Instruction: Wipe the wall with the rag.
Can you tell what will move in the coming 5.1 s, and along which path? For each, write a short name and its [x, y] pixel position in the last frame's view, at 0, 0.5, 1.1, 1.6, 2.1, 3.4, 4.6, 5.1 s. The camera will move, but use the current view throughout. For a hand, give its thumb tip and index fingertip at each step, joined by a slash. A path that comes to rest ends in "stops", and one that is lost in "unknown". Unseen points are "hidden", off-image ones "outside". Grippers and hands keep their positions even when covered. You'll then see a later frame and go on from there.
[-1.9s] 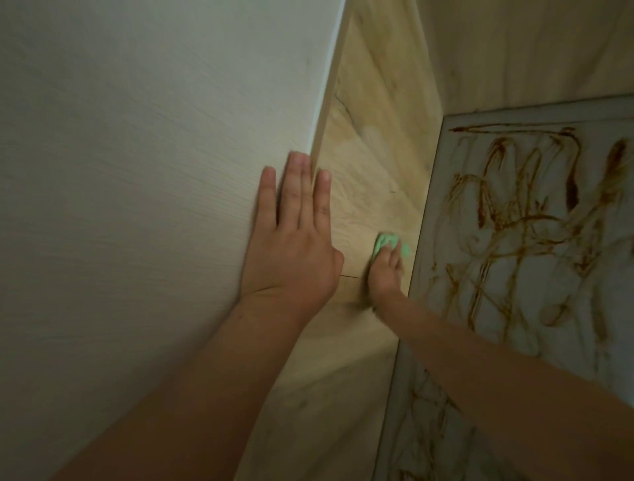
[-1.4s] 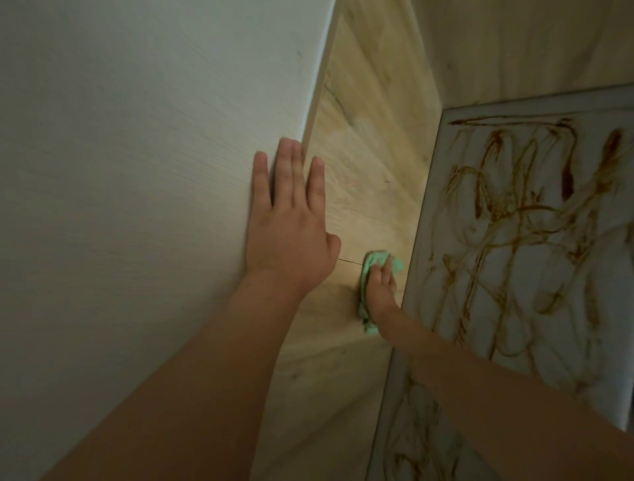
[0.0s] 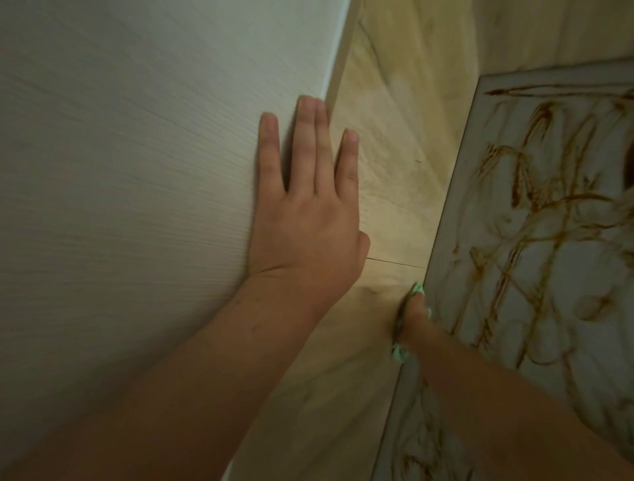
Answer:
green cleaning rag: [407, 317] [405, 133] outside outside outside outside [448, 119] [438, 131]
left hand: [364, 214]/[353, 114] [364, 212]/[350, 113] [352, 213]/[338, 155] [347, 213]/[329, 187] [374, 151]/[368, 89] [391, 75]/[376, 13] [388, 75]/[380, 15] [390, 74]/[381, 10]
right hand: [420, 285]/[405, 299] [408, 127]/[426, 110] [378, 10]/outside outside outside outside [455, 89]/[456, 114] [451, 99]/[454, 115]

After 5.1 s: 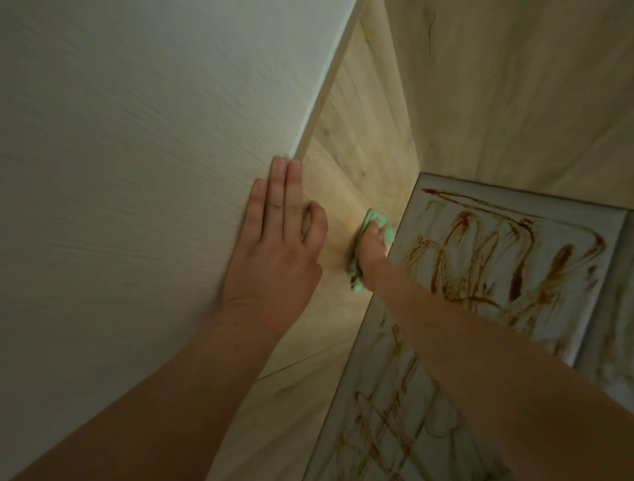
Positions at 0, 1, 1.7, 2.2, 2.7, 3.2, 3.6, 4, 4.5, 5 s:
green cleaning rag: [369, 240] [344, 250] [367, 296] [372, 218] [389, 223] [379, 160] [338, 290] [430, 249] [509, 285] [545, 234]
left hand: [308, 247]/[305, 198] [317, 248]/[309, 197] [308, 247]/[310, 198] [307, 252]/[309, 201] [304, 254]/[304, 205] [306, 250]/[304, 205] [307, 245]/[303, 206] [313, 265]/[301, 224] [523, 316]/[502, 315] [292, 180]/[392, 177]
right hand: [379, 221]/[384, 226] [335, 270]/[354, 241] [380, 267]/[362, 283] [368, 222]/[384, 203] [393, 212]/[399, 219] [374, 162]/[391, 151] [347, 258]/[331, 268] [462, 198]/[407, 220] [546, 183]/[448, 234] outside/[584, 184]

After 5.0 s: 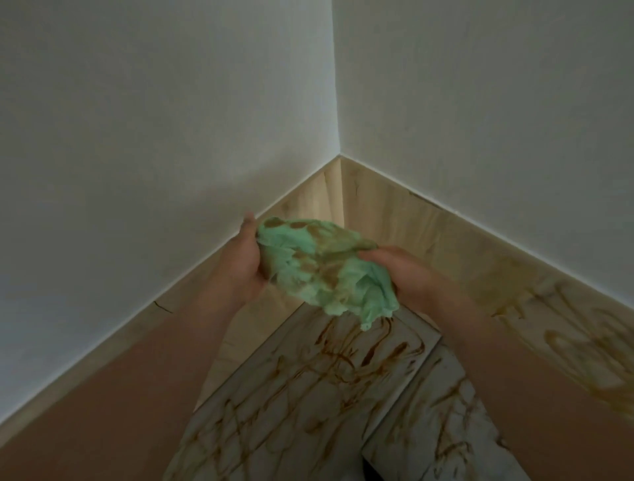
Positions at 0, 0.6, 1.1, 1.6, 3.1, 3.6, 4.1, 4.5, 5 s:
green cleaning rag: [325, 268] [360, 290] [368, 253] [352, 257] [338, 250] [318, 282] [309, 253] [322, 271] [332, 219]
left hand: [260, 216]/[289, 230] [329, 246]/[361, 270] [352, 236]/[355, 220] [316, 238]/[308, 226] [319, 198]/[331, 167] stops
right hand: [358, 256]/[347, 262] [357, 260]/[343, 262] [393, 245]/[380, 247] [386, 257]/[359, 259] [335, 249]/[339, 251] [315, 283]/[317, 285] [307, 249]/[318, 250] [325, 267]/[326, 274] [327, 216]/[337, 219]

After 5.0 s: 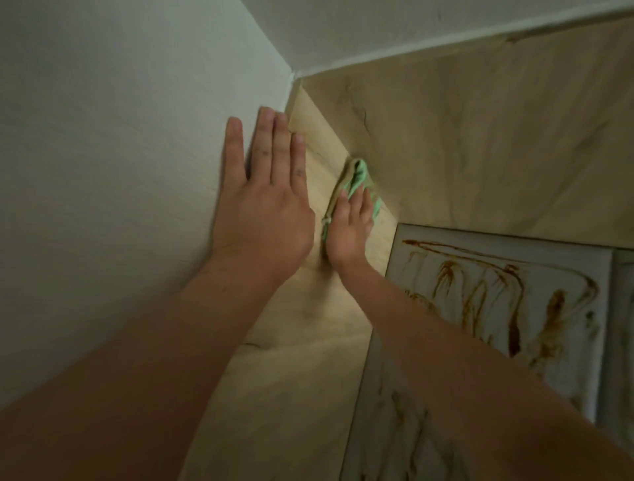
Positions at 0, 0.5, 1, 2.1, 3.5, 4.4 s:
green cleaning rag: [353, 193] [346, 234] [322, 196] [444, 282] [389, 160] [385, 187]
left hand: [311, 188]/[297, 120] [316, 177]/[294, 117] [300, 190]/[275, 128] [352, 251]/[392, 289] [413, 140]/[387, 139] [395, 176]/[376, 179]
right hand: [343, 195]/[360, 187] [333, 238]/[348, 230] [293, 220]/[289, 203] [439, 244]/[402, 291] [375, 33]/[314, 28] [384, 98]/[326, 50]

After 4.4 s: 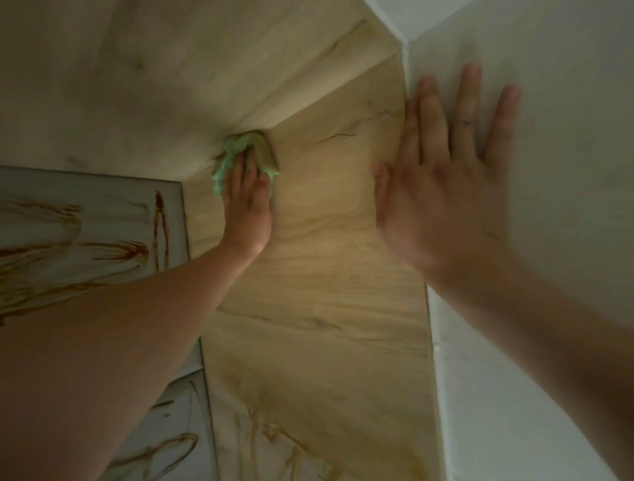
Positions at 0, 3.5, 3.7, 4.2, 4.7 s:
green cleaning rag: [245, 165] [362, 301] [355, 428] [289, 269] [250, 270]
left hand: [262, 175]/[252, 153] [391, 346]/[384, 294] [381, 477]/[373, 415] [312, 293]/[298, 257] [271, 276]/[249, 254]
right hand: [383, 157]/[433, 91] [456, 332]/[454, 276] [423, 322]/[450, 263] [392, 299]/[423, 243] [375, 300]/[402, 239]

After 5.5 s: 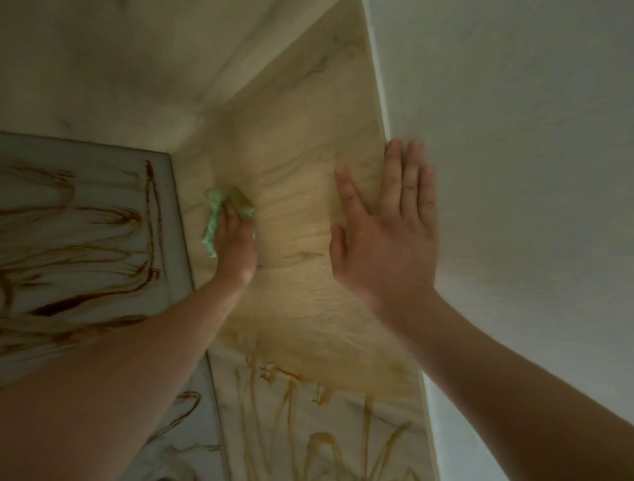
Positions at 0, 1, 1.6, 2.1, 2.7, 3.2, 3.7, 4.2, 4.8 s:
green cleaning rag: [226, 214] [264, 225] [305, 263] [352, 308] [363, 364] [319, 336] [268, 324] [260, 330] [212, 304]
left hand: [251, 221]/[234, 207] [294, 243]/[281, 218] unknown
right hand: [341, 216]/[351, 159] [333, 215]/[349, 160] [361, 207]/[343, 169] [446, 339]/[441, 298] [429, 354]/[433, 317] [381, 325]/[373, 305] [381, 327]/[365, 292] [372, 329]/[361, 287] [374, 324]/[361, 287]

